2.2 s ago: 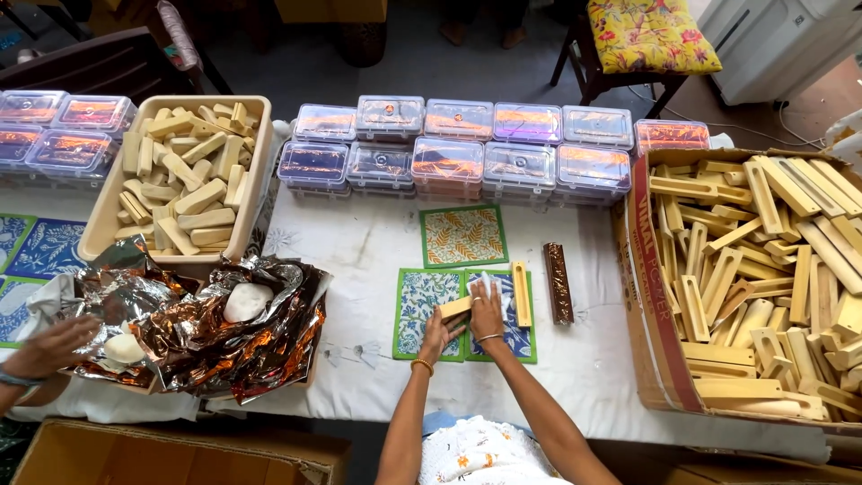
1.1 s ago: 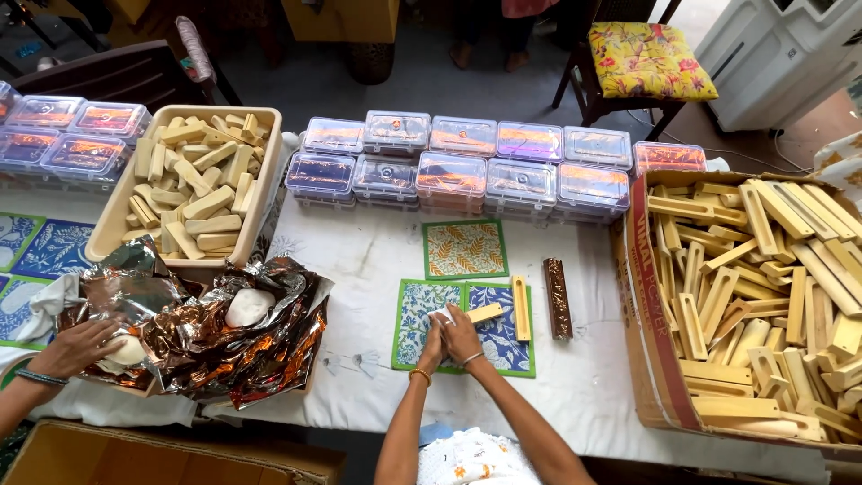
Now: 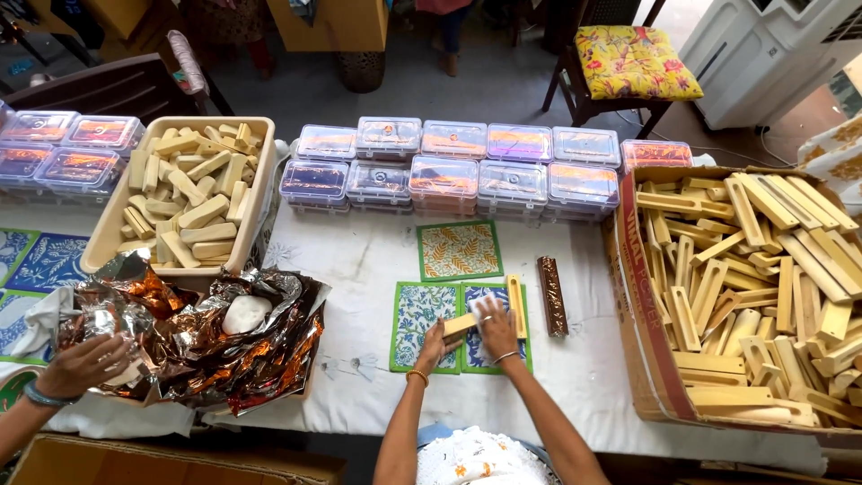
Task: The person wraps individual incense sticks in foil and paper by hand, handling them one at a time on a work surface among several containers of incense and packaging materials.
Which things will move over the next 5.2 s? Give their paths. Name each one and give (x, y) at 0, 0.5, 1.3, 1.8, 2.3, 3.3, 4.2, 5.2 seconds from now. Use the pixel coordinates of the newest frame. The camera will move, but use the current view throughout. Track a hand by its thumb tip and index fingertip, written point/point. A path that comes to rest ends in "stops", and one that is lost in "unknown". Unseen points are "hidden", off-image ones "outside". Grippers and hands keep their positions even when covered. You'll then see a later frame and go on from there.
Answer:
slotted wooden incense holder: (466, 321) (475, 318) (473, 319) (467, 321) (473, 314) (467, 326) (488, 290) (502, 301)
small white cloth: (485, 309) (452, 318) (460, 316) (492, 303) (447, 316) (485, 303) (501, 295) (508, 273)
left hand: (440, 315)/(456, 316) (432, 314)/(449, 314) (453, 330)/(450, 315) (460, 332)/(450, 308) (459, 330)/(447, 307) (452, 320)/(458, 331) (487, 311)/(483, 308) (506, 318)/(485, 315)
right hand: (482, 319)/(476, 299) (442, 340)/(437, 316) (454, 323)/(451, 310) (485, 306)/(482, 299) (449, 332)/(440, 315) (475, 312)/(474, 298) (493, 295)/(499, 285) (512, 251)/(506, 260)

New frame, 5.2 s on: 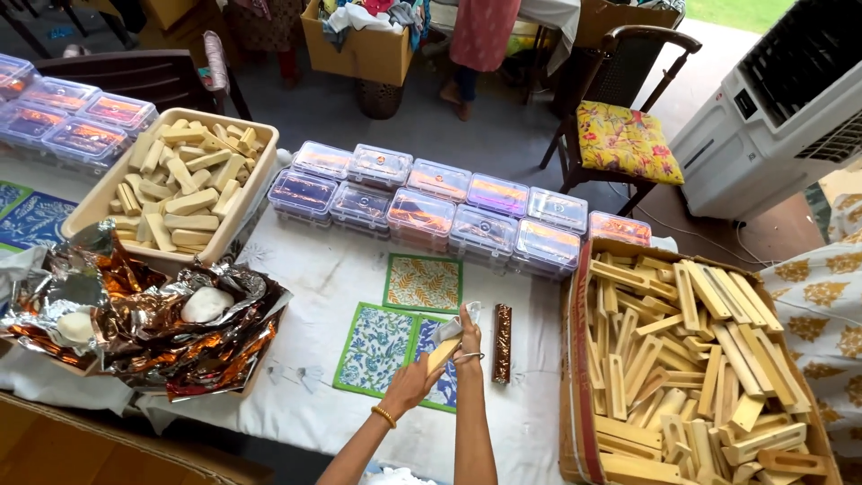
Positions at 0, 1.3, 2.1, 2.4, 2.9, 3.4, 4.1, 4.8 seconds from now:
slotted wooden incense holder: (443, 352) (425, 343) (428, 343) (432, 366) (426, 363) (430, 346) (425, 343) (426, 357)
small white cloth: (458, 325) (438, 315) (428, 341) (460, 341) (461, 332) (446, 330) (437, 328) (445, 344)
left hand: (443, 369)/(426, 361) (423, 364)/(405, 357) (428, 363)/(412, 366) (427, 368)/(419, 392) (422, 378)/(405, 374) (415, 351)/(420, 374) (423, 359)/(402, 354) (414, 350)/(407, 372)
right hand: (464, 304)/(459, 312) (436, 309)/(438, 312) (445, 316)/(431, 322) (470, 318)/(462, 326) (451, 321)/(451, 336) (468, 320)/(448, 313) (440, 318)/(439, 320) (479, 327)/(459, 326)

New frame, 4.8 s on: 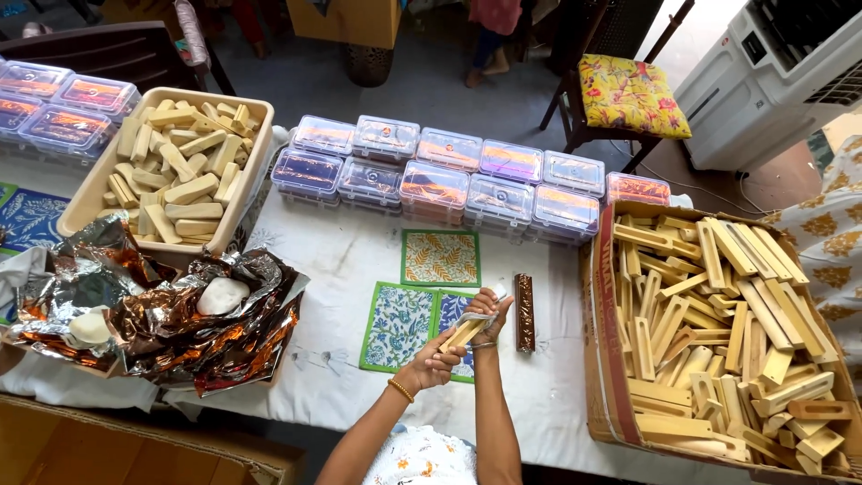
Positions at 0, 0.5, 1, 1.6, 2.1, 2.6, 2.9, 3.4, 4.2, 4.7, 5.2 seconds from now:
slotted wooden incense holder: (465, 331) (465, 337) (468, 314) (459, 333) (464, 318) (443, 304) (447, 308) (441, 314) (432, 317) (429, 304) (427, 308)
small white cloth: (482, 317) (480, 318) (465, 310) (475, 315) (466, 298) (458, 317) (455, 317) (459, 328) (452, 325) (447, 310) (441, 311)
left hand: (451, 325)/(448, 348) (452, 330)/(453, 358) (466, 338)/(443, 324) (445, 327)/(446, 350) (447, 292)/(450, 280) (436, 293)/(433, 281) (453, 307)/(452, 294) (434, 299)/(431, 286) (423, 298)/(412, 296) (425, 289)/(412, 290) (424, 290)/(413, 290)
right hand: (516, 297)/(495, 298) (499, 291)/(493, 298) (471, 288)/(472, 297) (496, 291)/(485, 297) (451, 300)/(454, 306) (438, 335)/(444, 323) (434, 335)/(443, 329) (436, 347)/(442, 337) (433, 346)/(441, 331) (442, 312)/(451, 298) (426, 314)/(444, 303)

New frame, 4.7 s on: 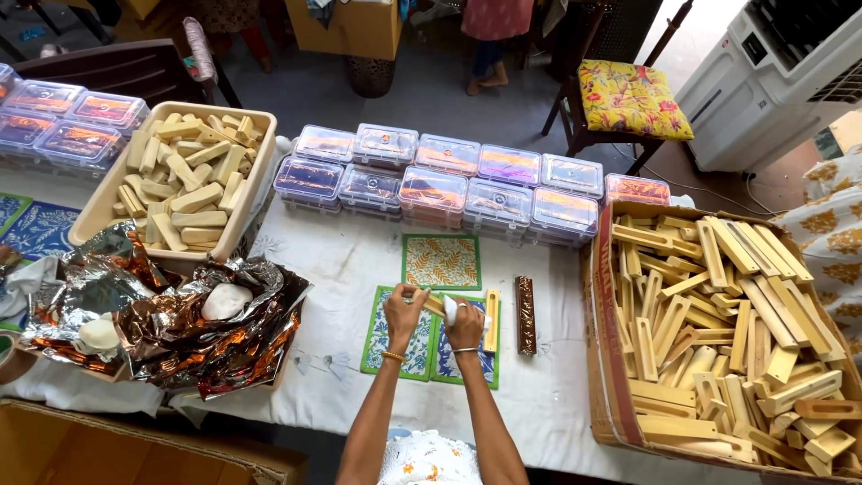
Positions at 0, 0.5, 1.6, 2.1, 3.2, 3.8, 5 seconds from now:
slotted wooden incense holder: (432, 304) (430, 308) (462, 314) (467, 322) (448, 282) (458, 299) (458, 297)
small white cloth: (450, 310) (444, 311) (489, 308) (483, 295) (455, 289) (466, 310) (460, 313)
left hand: (427, 289)/(415, 291) (427, 291)/(416, 291) (463, 318)/(448, 312) (450, 315)/(453, 339) (448, 306)/(442, 296) (452, 317)/(446, 312) (443, 316)/(445, 310)
right hand: (446, 312)/(454, 298) (429, 314)/(447, 303) (489, 290)/(486, 295) (499, 287)/(484, 291) (456, 291)/(448, 290) (476, 292)/(470, 294) (452, 311)/(458, 300)

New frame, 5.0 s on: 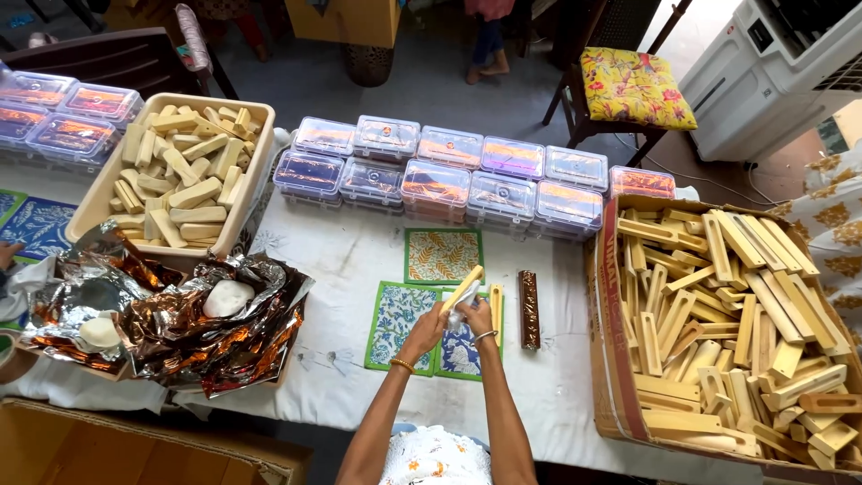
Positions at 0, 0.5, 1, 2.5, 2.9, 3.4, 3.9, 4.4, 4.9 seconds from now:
slotted wooden incense holder: (461, 291) (460, 297) (467, 301) (457, 294) (455, 299) (463, 311) (455, 296) (450, 296) (454, 275)
small white cloth: (462, 307) (472, 300) (486, 296) (468, 308) (465, 313) (491, 305) (456, 321) (459, 309) (469, 300)
left hand: (446, 310)/(448, 304) (450, 317)/(449, 312) (455, 321)/(455, 320) (442, 313)/(444, 314) (445, 317)/(447, 317) (447, 322)/(452, 324) (439, 311)/(443, 315) (439, 311)/(439, 316) (440, 302)/(436, 283)
right hand: (455, 304)/(460, 294) (466, 297)/(469, 293) (479, 297)/(500, 284) (459, 303)/(463, 296) (462, 305)/(468, 300) (485, 299)/(491, 297) (446, 319)/(450, 312) (459, 302)/(465, 298) (486, 288)/(468, 281)

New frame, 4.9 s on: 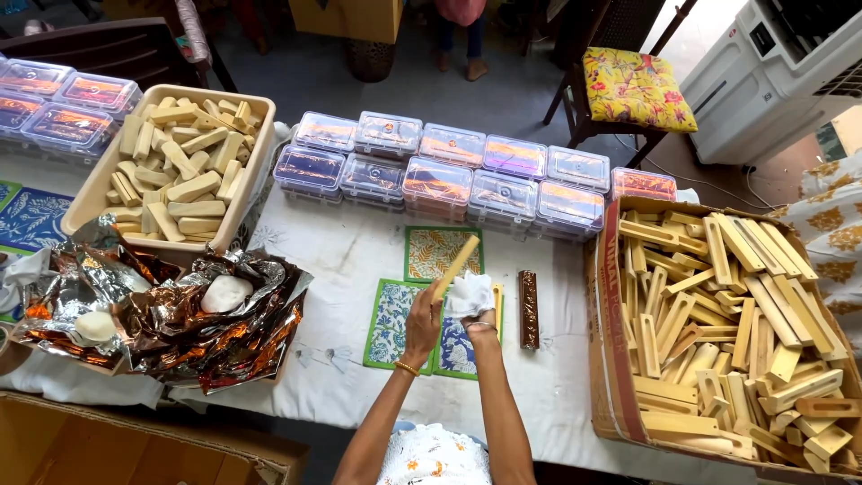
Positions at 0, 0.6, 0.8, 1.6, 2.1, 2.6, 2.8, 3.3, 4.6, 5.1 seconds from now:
slotted wooden incense holder: (454, 269) (481, 296) (478, 318) (471, 322) (466, 317) (468, 324) (469, 325) (465, 318) (473, 314) (451, 283)
small white cloth: (469, 295) (482, 300) (507, 300) (500, 306) (495, 309) (503, 317) (496, 320) (491, 309) (507, 303) (450, 291)
left hand: (440, 296)/(437, 277) (471, 322)/(472, 302) (470, 335)/(472, 312) (460, 323)/(462, 342) (449, 316)/(453, 327) (450, 318)/(449, 333) (451, 321)/(448, 337) (446, 321)/(444, 328) (456, 314)/(454, 329) (440, 312)/(450, 329)
right hand: (486, 283)/(468, 276) (483, 281)/(473, 283) (506, 284)/(494, 293) (519, 286)/(499, 292) (526, 283)/(497, 290) (526, 285)/(551, 298) (521, 286)/(534, 300) (493, 288)/(494, 288) (527, 277)/(501, 279) (444, 283)/(441, 286)

